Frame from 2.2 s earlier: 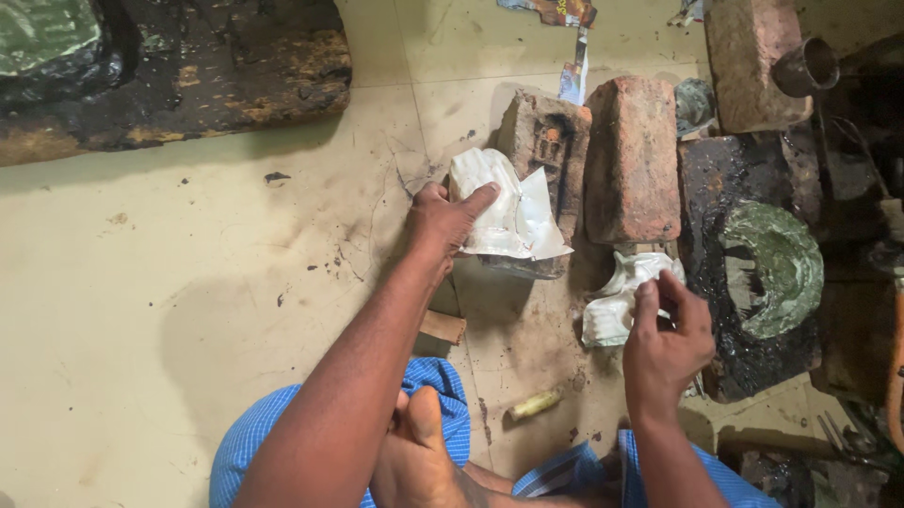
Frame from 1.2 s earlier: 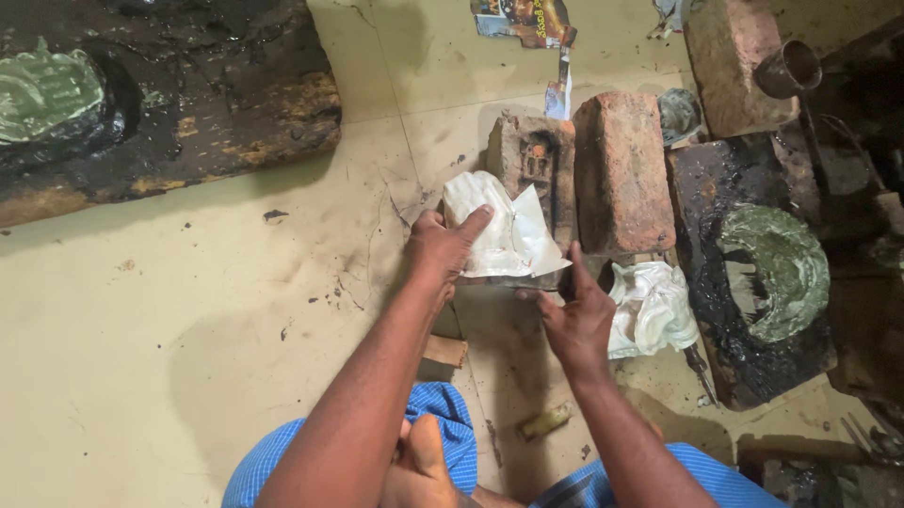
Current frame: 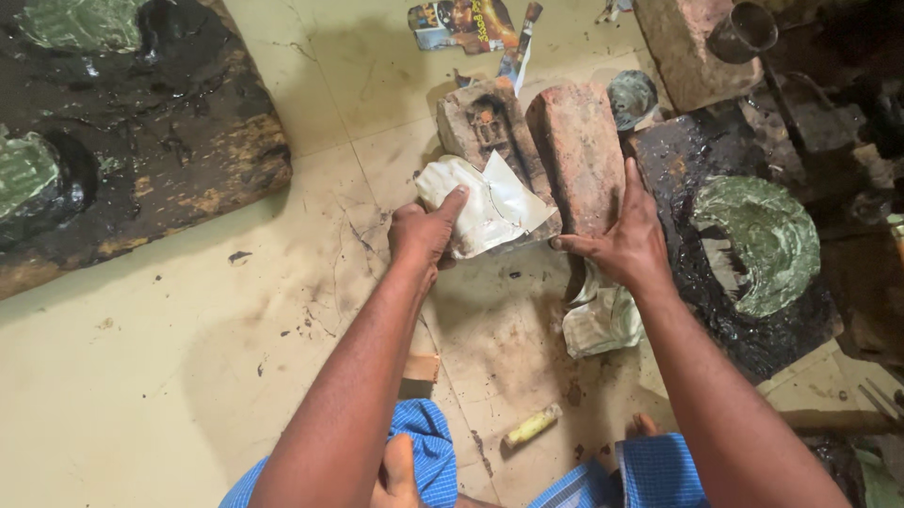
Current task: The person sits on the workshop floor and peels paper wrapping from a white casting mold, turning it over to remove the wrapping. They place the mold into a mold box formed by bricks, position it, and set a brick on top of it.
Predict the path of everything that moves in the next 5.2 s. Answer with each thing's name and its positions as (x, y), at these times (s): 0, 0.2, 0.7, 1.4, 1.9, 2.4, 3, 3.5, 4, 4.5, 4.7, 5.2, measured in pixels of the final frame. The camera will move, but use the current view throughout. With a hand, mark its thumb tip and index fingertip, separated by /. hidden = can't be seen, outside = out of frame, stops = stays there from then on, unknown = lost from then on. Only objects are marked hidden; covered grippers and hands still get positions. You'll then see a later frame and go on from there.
white foot-shaped mold piece: (469, 209) (470, 208) (477, 207) (471, 205) (464, 194) (460, 193) (465, 196) stops
small pointed white sheet piece: (514, 195) (515, 196) (519, 193) (548, 275) (548, 275) (550, 280) (559, 271) (523, 180) (518, 181) (550, 185) (566, 170) (550, 187)
plain red brick: (581, 158) (580, 158) (629, 184) (525, 376) (471, 316) (490, 325) stops
left hand: (465, 190)/(446, 218) (466, 191)/(445, 221) (471, 189)/(441, 217) (466, 188)/(430, 211) (457, 178)/(414, 197) (433, 173)/(388, 205) (429, 238)/(401, 215) (475, 263)/(439, 200) (474, 257)/(450, 205) stops
right hand: (559, 248)/(637, 155) (565, 246)/(639, 159) (677, 238)/(717, 190) (563, 467)/(580, 380) (497, 402)/(512, 305) (547, 284)/(564, 261) (571, 266)/(581, 275) (540, 171)/(538, 163) (533, 187)/(534, 169) (564, 192)/(558, 181) (576, 185)/(575, 176) (559, 190)/(567, 156)

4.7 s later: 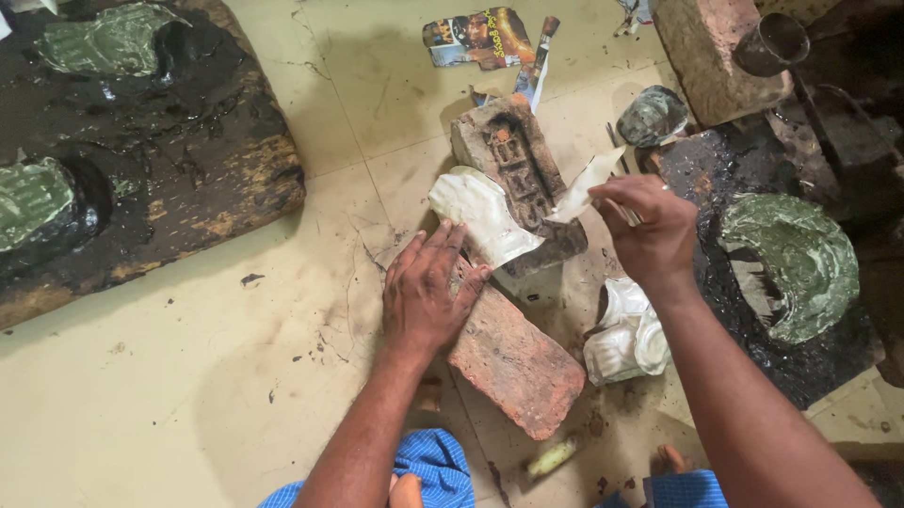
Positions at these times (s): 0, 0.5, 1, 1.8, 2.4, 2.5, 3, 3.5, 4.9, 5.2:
small pointed white sheet piece: (585, 186) (568, 204) (535, 201) (530, 201) (527, 209) stops
left hand: (488, 274)/(459, 224) (489, 274)/(462, 227) (494, 278)/(466, 229) (496, 281)/(464, 231) (509, 293)/(475, 205) (509, 294)/(477, 208) (501, 282)/(483, 223) stops
right hand: (595, 201)/(594, 192) (578, 207)/(586, 172) (544, 199)/(548, 184) (544, 205)/(539, 191) (549, 260)/(568, 202) (545, 264)/(555, 206) (546, 258)/(544, 233) (545, 257)/(549, 227) stops

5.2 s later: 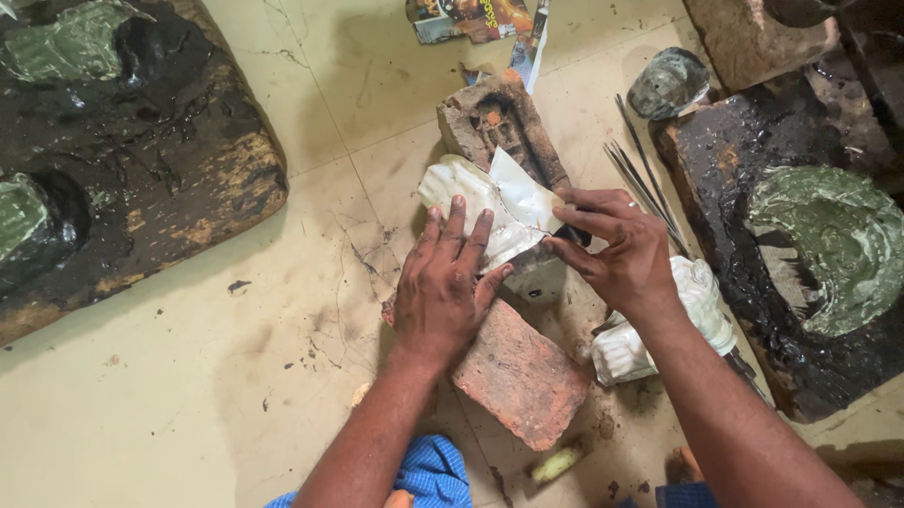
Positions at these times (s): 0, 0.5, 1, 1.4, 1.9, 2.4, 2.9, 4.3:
right hand: (548, 245)/(556, 210) (545, 246)/(555, 211) (547, 250)/(559, 217) (546, 250)/(559, 220) (546, 257)/(556, 224) (521, 176)/(518, 137) (523, 193)/(521, 148) (516, 170)/(520, 151)

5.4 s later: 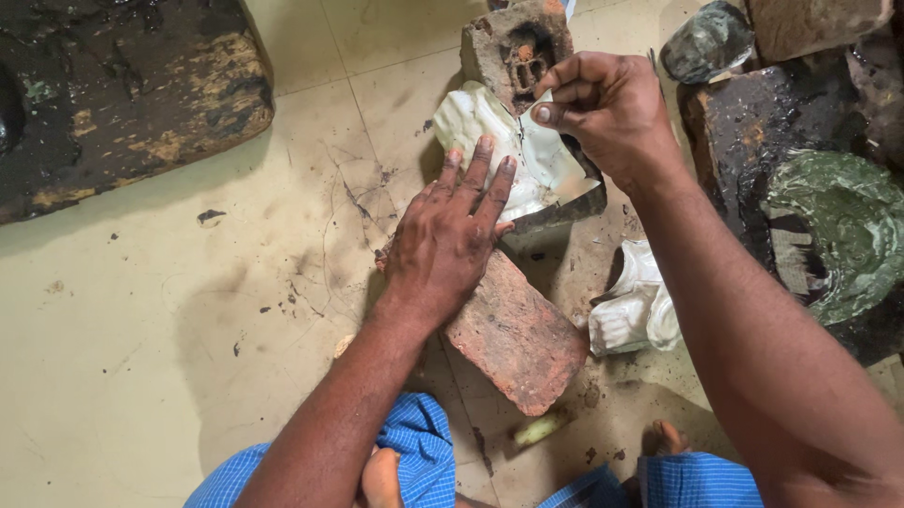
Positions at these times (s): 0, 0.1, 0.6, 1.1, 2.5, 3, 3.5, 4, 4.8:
right hand: (536, 110)/(542, 93) (537, 112)/(543, 94) (533, 108)/(538, 93) (530, 99)/(530, 93) (540, 102)/(544, 92) (543, 106)/(544, 94) (534, 98)/(539, 89) (541, 102)/(545, 89) (617, 154)/(621, 137)

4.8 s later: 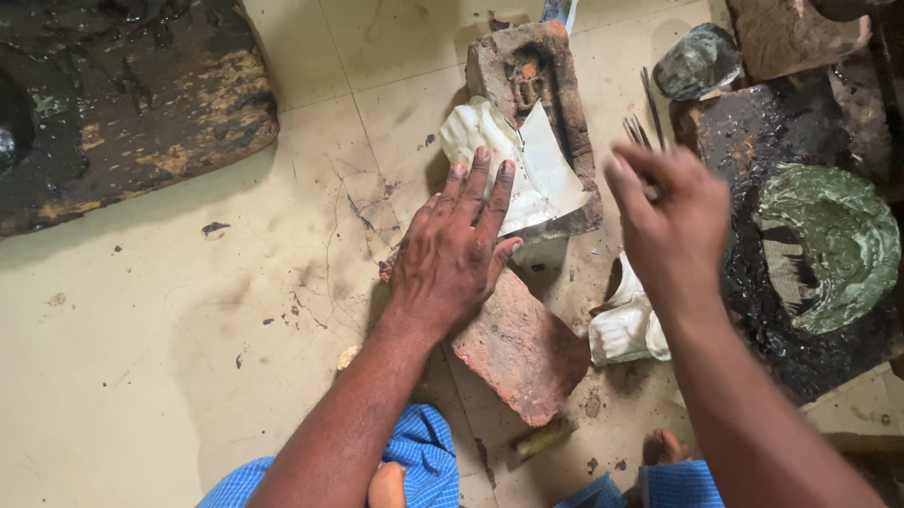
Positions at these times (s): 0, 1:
white foot-shaped mold piece: (494, 162) (469, 166)
left hand: (518, 245)/(506, 163) (481, 242)/(462, 153)
right hand: (613, 167)/(616, 151) (594, 348)/(604, 321)

